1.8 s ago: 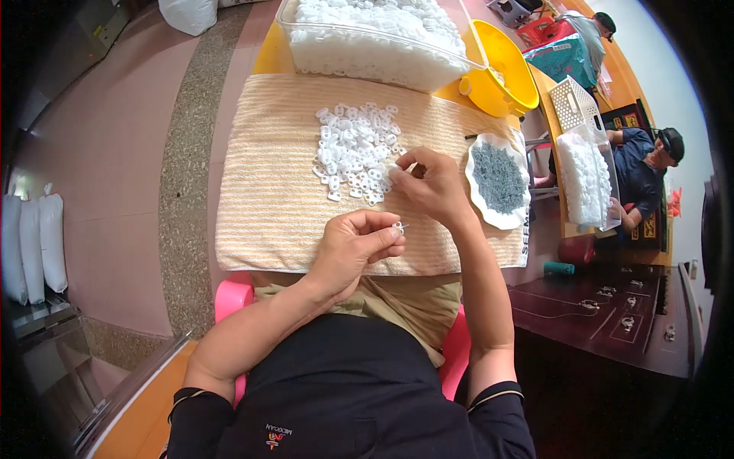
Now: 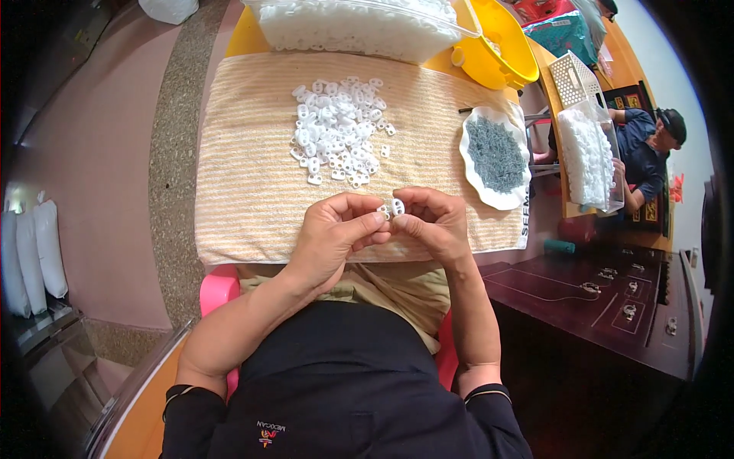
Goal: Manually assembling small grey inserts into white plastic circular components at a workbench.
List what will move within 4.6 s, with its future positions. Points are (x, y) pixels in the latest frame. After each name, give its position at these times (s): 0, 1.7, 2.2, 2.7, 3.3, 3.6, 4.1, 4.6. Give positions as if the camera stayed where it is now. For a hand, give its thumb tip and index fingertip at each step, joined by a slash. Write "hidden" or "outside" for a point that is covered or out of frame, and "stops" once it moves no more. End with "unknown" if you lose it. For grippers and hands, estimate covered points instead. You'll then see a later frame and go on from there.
right hand: (398, 221)/(395, 195) (395, 231)/(394, 207) stops

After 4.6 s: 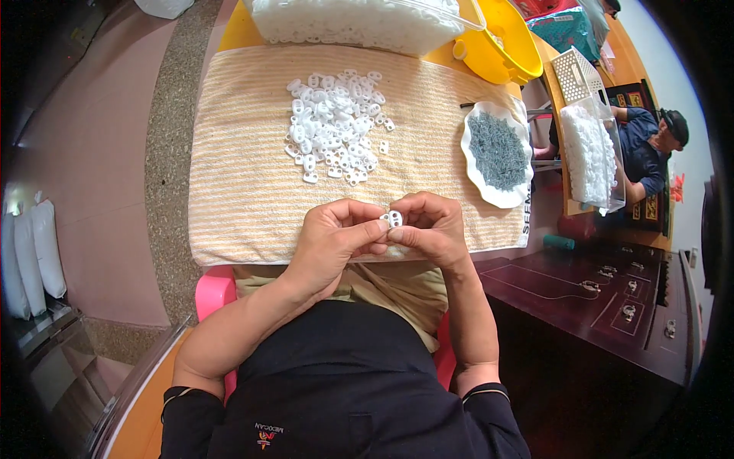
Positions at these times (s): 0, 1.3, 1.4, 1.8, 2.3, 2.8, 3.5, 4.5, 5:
white oval two-hole plastic housing: (395, 219) (395, 224) (395, 226) (398, 221) (400, 233) (398, 229) (545, 98) hidden hidden
small white plastic insert: (389, 124) (389, 124) (389, 124) (389, 124) (389, 124) (389, 124) (389, 124) (385, 126) (381, 188)
left hand: (381, 223)/(384, 216) (384, 228)/(386, 222) (384, 229)/(387, 222) (383, 223)/(387, 215) (390, 232)/(379, 234) (391, 229)/(384, 233) (388, 220)/(388, 220) (385, 212)/(383, 212) (377, 201)/(379, 197)
right hand: (393, 232)/(393, 210) (398, 234)/(392, 215) (397, 235)/(391, 216) (398, 234)/(395, 210) (401, 250)/(396, 220) (395, 247)/(393, 220) (541, 103)/(545, 90) (394, 128)/(396, 123) (391, 183)/(390, 176)

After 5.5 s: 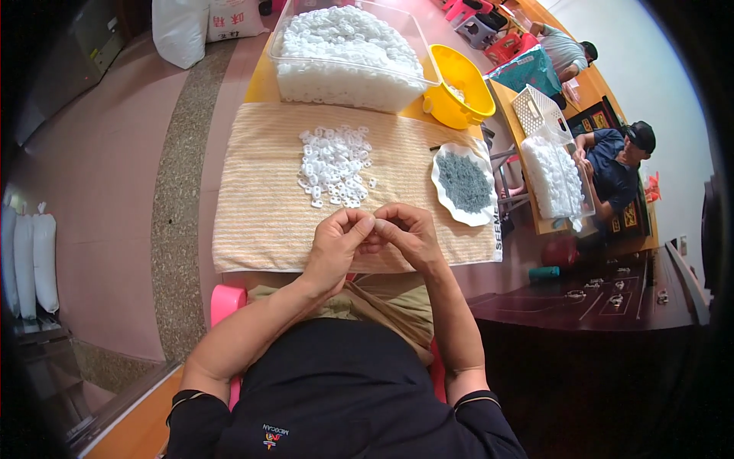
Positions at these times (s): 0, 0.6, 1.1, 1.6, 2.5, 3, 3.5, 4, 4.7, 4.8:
small white plastic insert: (377, 219) (383, 234) (381, 232) (385, 231) (385, 230) (386, 229) (382, 224) (379, 220) stops
left hand: (369, 218)/(373, 222) (380, 230)/(380, 224) (384, 234)/(386, 227) (383, 235)/(385, 229) (379, 231)/(379, 229) (378, 229)/(380, 227) (376, 235)/(379, 231) (372, 230)/(375, 226) stops
right hand: (378, 223)/(375, 222) (390, 236)/(388, 228) (389, 226)/(386, 222) (424, 200)/(423, 198) (403, 196)/(403, 193) (395, 220)/(397, 224) (388, 232)/(391, 235) (387, 231)/(385, 229) stops

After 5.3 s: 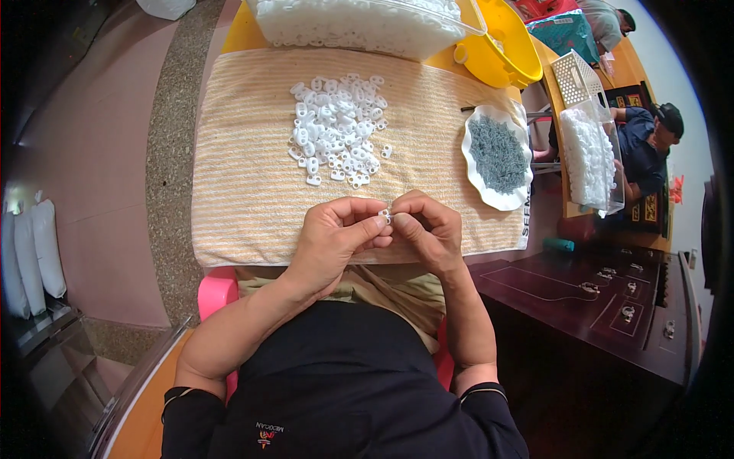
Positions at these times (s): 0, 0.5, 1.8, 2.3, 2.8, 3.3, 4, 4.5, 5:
small white plastic insert: hidden hidden hidden (391, 217) (408, 236) (401, 228) (387, 212) (383, 209) (382, 209)
tiny grey spring: (391, 215) (392, 216) hidden hidden (416, 235) (410, 225) hidden hidden hidden
right hand: (398, 218)/(394, 216) (398, 219)/(395, 216) (394, 220)/(394, 228) (406, 202)/(400, 202) (333, 173)/(321, 161) (359, 160)/(362, 151) (422, 174)/(417, 163) (425, 171)/(426, 158) (414, 173)/(413, 159)

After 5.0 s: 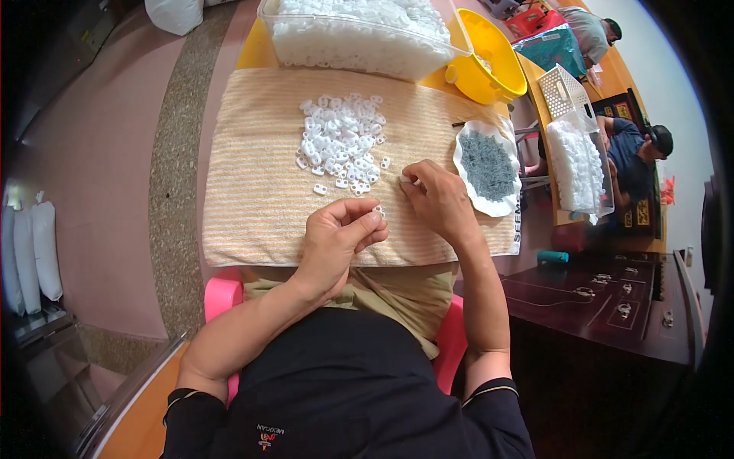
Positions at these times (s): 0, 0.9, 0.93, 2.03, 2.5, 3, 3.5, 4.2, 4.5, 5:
white oval two-hole plastic housing: (405, 179) (393, 209) (393, 209) (396, 210) (396, 211) (393, 213) (390, 215) (391, 218) stops
right hand: (410, 183)/(409, 170) (398, 218)/(390, 199) (398, 217)/(390, 199) (400, 219)/(392, 200) (400, 218)/(392, 200) (399, 221)/(389, 203) (394, 224)/(385, 206) (396, 226)/(386, 209) (399, 229)/(387, 210) (400, 233)/(388, 211)

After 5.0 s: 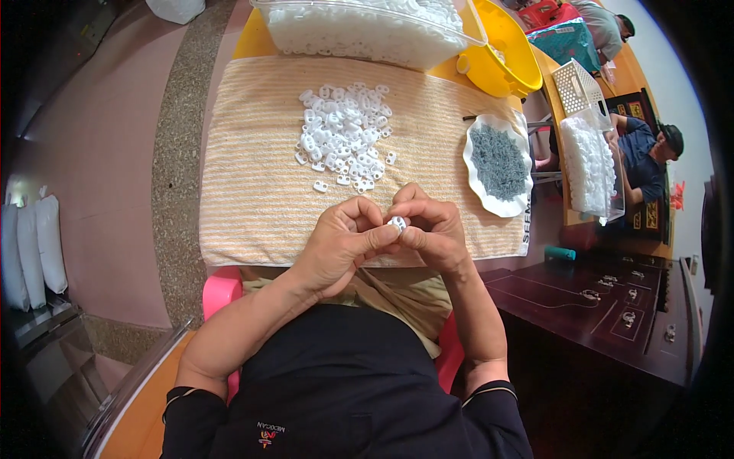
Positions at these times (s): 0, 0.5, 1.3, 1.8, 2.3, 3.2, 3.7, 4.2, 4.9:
white oval two-hole plastic housing: (397, 224) (397, 227) (520, 61) hidden hidden hidden hidden hidden hidden
small white plastic insert: (391, 158) (391, 158) (391, 158) (391, 158) (389, 172) (385, 200) (391, 218) (391, 221) (389, 224)
left hand: (390, 228)/(379, 224) (391, 230)/(382, 229) (393, 228)/(392, 229) (395, 225)/(389, 228) (394, 221)/(387, 224) (375, 203)/(380, 204) (383, 213)/(392, 221) (383, 214)/(389, 222) (383, 216)/(384, 219)
right hand: (404, 236)/(392, 212) (401, 240)/(392, 219) (535, 69)/(534, 66) (401, 170)/(401, 155) (394, 163)/(396, 159) (393, 194)/(391, 189) (397, 224)/(396, 211) (455, 208)/(458, 201) (479, 208)/(491, 198)

